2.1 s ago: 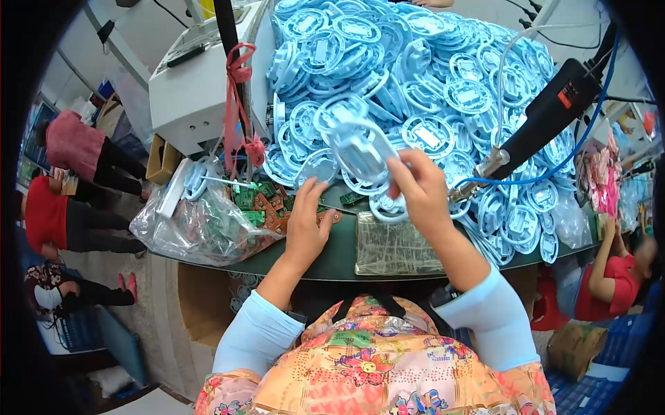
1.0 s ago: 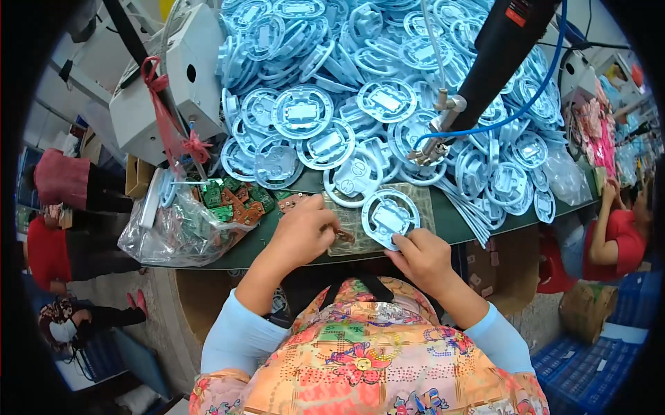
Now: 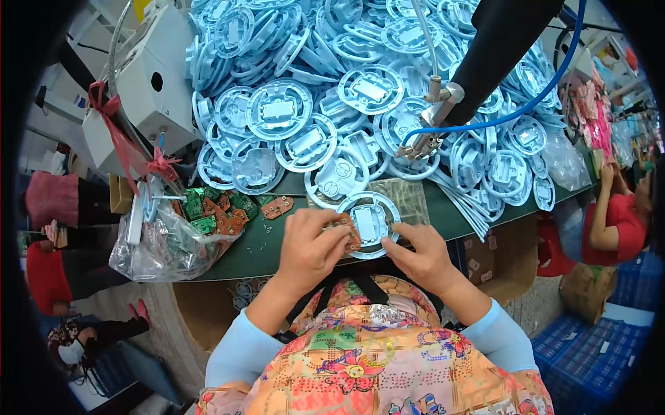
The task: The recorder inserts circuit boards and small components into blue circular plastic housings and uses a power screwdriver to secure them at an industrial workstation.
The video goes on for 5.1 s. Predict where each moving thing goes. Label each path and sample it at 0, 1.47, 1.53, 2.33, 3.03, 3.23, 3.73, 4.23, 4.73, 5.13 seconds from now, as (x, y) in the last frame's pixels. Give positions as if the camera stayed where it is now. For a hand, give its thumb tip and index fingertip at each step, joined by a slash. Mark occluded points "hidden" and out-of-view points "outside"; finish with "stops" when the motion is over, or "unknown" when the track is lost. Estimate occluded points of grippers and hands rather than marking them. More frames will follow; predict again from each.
thin light-blue rod: hidden (468, 211) (462, 210) (417, 231) (418, 230) (410, 229) (407, 229) (401, 228) (408, 230) (412, 236)
black power screwdriver: (490, 57) (490, 57) (490, 57) (490, 57) (490, 57) (490, 57) (490, 57) (490, 57) (490, 57) (500, 47)
left hand: (340, 238)/(345, 228) (352, 250)/(358, 223) (352, 251)/(358, 224) (363, 262)/(356, 226) stops
right hand: (397, 250)/(388, 241) (482, 215)/(486, 211) (473, 220)/(476, 216) (429, 234)/(427, 228) (426, 232)/(424, 224) (420, 233)/(416, 225) (418, 234)/(414, 224) (411, 231)/(409, 222) (416, 228)/(417, 216) (488, 64)/(476, 29)

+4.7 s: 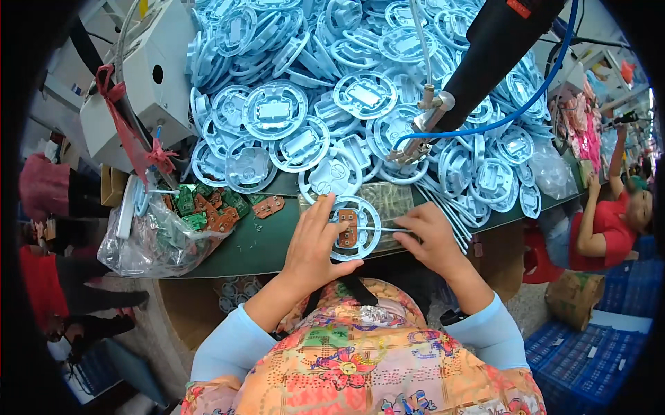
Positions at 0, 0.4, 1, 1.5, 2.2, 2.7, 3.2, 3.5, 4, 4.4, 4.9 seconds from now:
brown circuit board: (347, 228) (350, 227) (351, 225) (349, 232) (350, 231) (349, 232) (351, 228) (349, 228) (357, 217) (357, 212) (356, 211)
black power screwdriver: (486, 60) (493, 59) (563, 85) (490, 86) (469, 78) (518, 60) (459, 51) (452, 55) (559, 64) (496, 103) (496, 110)
left hand: (355, 261)/(346, 225) (357, 260)/(347, 223) (348, 232)/(343, 223) (346, 232)/(340, 227) (346, 232)/(339, 228) (341, 239)/(344, 225) (341, 241)/(348, 224) (340, 241)/(347, 224) (347, 232)/(352, 214) stops
right hand: (404, 230)/(406, 218) (481, 75)/(472, 42) (526, 86)/(510, 17) (406, 121)/(421, 48) (386, 123)/(401, 59) (436, 71)/(429, 2) (375, 77)/(387, 24) (375, 84)/(389, 33) (498, 56)/outside (406, 148)/(422, 60) (411, 153)/(432, 75)

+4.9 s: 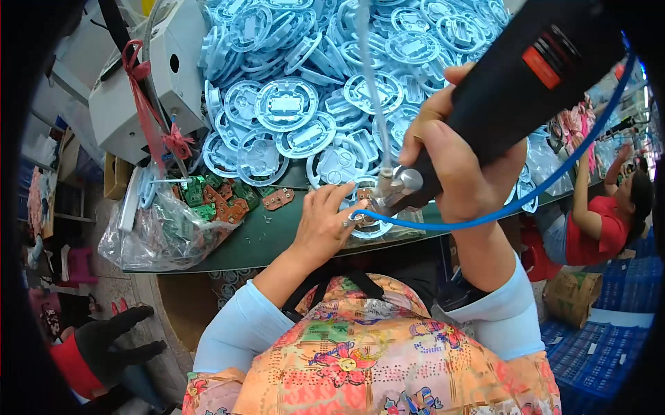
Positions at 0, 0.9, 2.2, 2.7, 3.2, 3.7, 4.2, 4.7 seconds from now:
thin light-blue rod: (415, 216) (415, 216) (415, 216) (423, 202) (422, 203) (433, 199) hidden hidden
black power screwdriver: (499, 102) (501, 97) (511, 54) stops
blue round housing cover: (262, 158) (262, 158) (262, 158) (282, 163) (257, 156) (338, 225) (402, 217) (405, 210)
left hand: (352, 223)/(365, 204) (350, 222)/(364, 203) (298, 186)/(292, 169) (278, 173)/(256, 161) (256, 162)/(242, 143) (320, 220)/(317, 209) (295, 234)/(279, 197) (300, 206)/(293, 175)
right hand: (432, 133)/(447, 71) (439, 121)/(452, 63) (475, 171)/(499, 148) (389, 238)/(389, 214) (384, 245)/(388, 218) (360, 268)/(364, 176) (395, 263)/(415, 180) (402, 250)/(423, 174)

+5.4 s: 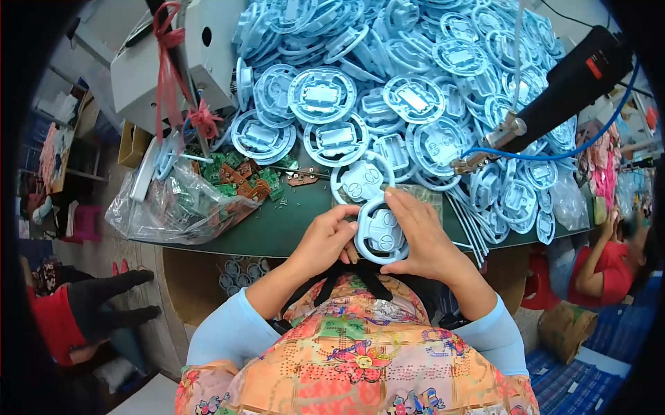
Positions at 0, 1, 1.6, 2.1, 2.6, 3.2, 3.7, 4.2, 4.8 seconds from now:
blue round housing base: (378, 237) (381, 235) (382, 235) (333, 223) (370, 222) stops
thin light-blue rod: (459, 246) (450, 244) (448, 241) (391, 240) (430, 220) (432, 227) (411, 229) (410, 218) (412, 225)
black power screwdriver: (566, 91) (566, 91) (566, 91) (566, 91) (566, 91) (573, 74) (589, 101) (524, 70) (483, 58)
blue round housing cover: (383, 229) (385, 230) (382, 230) (333, 234) hidden hidden hidden hidden hidden
blue round housing cover: (363, 182) (363, 182) (363, 182) (346, 144) hidden hidden hidden hidden hidden
left hand: (358, 226)/(362, 213) (359, 229)/(369, 217) (363, 232)/(360, 223) (304, 234)/(303, 217) (339, 226)/(349, 221) (355, 248)/(349, 197) (340, 206)/(343, 184) (362, 258)/(354, 192) (362, 257)/(343, 188)
right hand: (389, 269)/(390, 195) (390, 271)/(386, 199) (385, 255)/(396, 196) (354, 168)/(348, 137) (534, 189)/(550, 163) (542, 86)/(533, 37) (582, 80)/(551, 24) (462, 73)/(464, 20) (419, 79)/(431, 34)

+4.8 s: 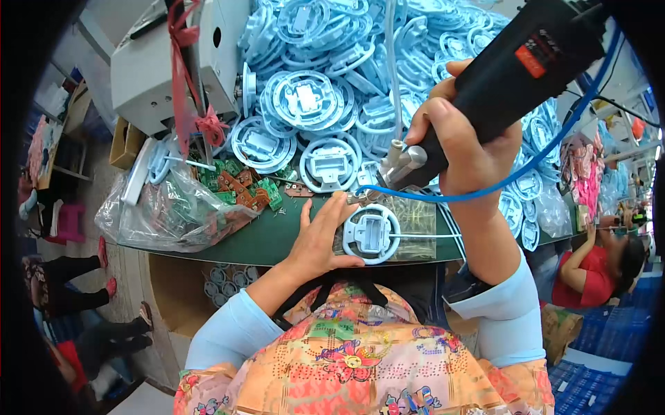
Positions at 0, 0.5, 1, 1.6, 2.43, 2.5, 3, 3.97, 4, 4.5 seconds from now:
thin light-blue rod: (426, 236) (412, 246) (407, 245) (436, 255) (458, 248) (455, 247) (454, 245) (452, 241) (452, 241) hidden
black power screwdriver: (497, 91) (483, 99) (481, 97) (594, 140) (518, 117) (542, 121) (532, 147) (555, 146) (556, 147) (576, 156)
left hand: (359, 265)/(344, 198) (362, 263)/(353, 202) (362, 263)/(355, 202) (364, 264)/(362, 210) (378, 257)/(384, 204) (374, 254)/(382, 201) (372, 248)/(374, 195) (371, 254)/(367, 228) (372, 252)/(369, 228) (387, 238)/(389, 225)
right hand: (441, 106)/(453, 64) (405, 130)/(421, 73) (401, 128)/(420, 77) (544, 129)/(544, 73) (474, 128)/(486, 93) (505, 132)/(516, 90) (481, 159)/(502, 116) (526, 150)/(527, 102) (527, 150)/(528, 102) (545, 159)/(543, 101)

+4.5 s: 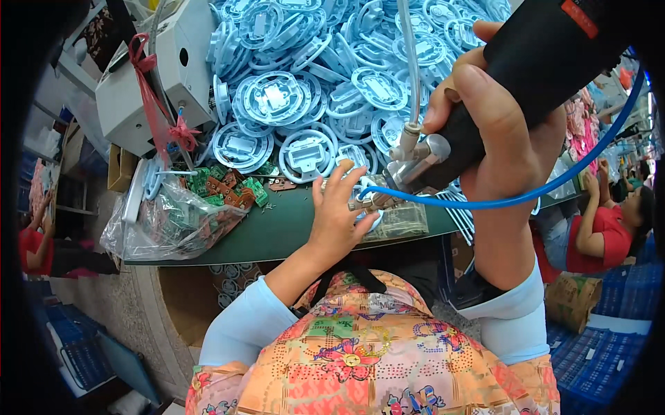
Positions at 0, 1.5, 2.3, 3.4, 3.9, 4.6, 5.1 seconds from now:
blue round housing base: (362, 204) (357, 206) hidden (348, 204) (346, 204) (349, 216) (332, 210)
thin light-blue rod: hidden hidden hidden (414, 237) (408, 246) (405, 210) (373, 288)
black power screwdriver: (525, 75) (487, 85) (460, 108) (518, 78) (506, 98) (486, 60) (496, 51)
left hand: (374, 219)/(372, 204) (359, 236)/(350, 183) (366, 242)/(354, 189) (377, 235)/(386, 213) (379, 234)/(388, 218) (350, 241)/(348, 198) (330, 232)/(326, 197)
right hand: (470, 75)/(467, 30) (424, 104)/(442, 62) (379, 143)/(398, 75) (471, 86)/(478, 48) (451, 109)/(463, 77) (453, 88)/(477, 63) (366, 225)/(381, 215)

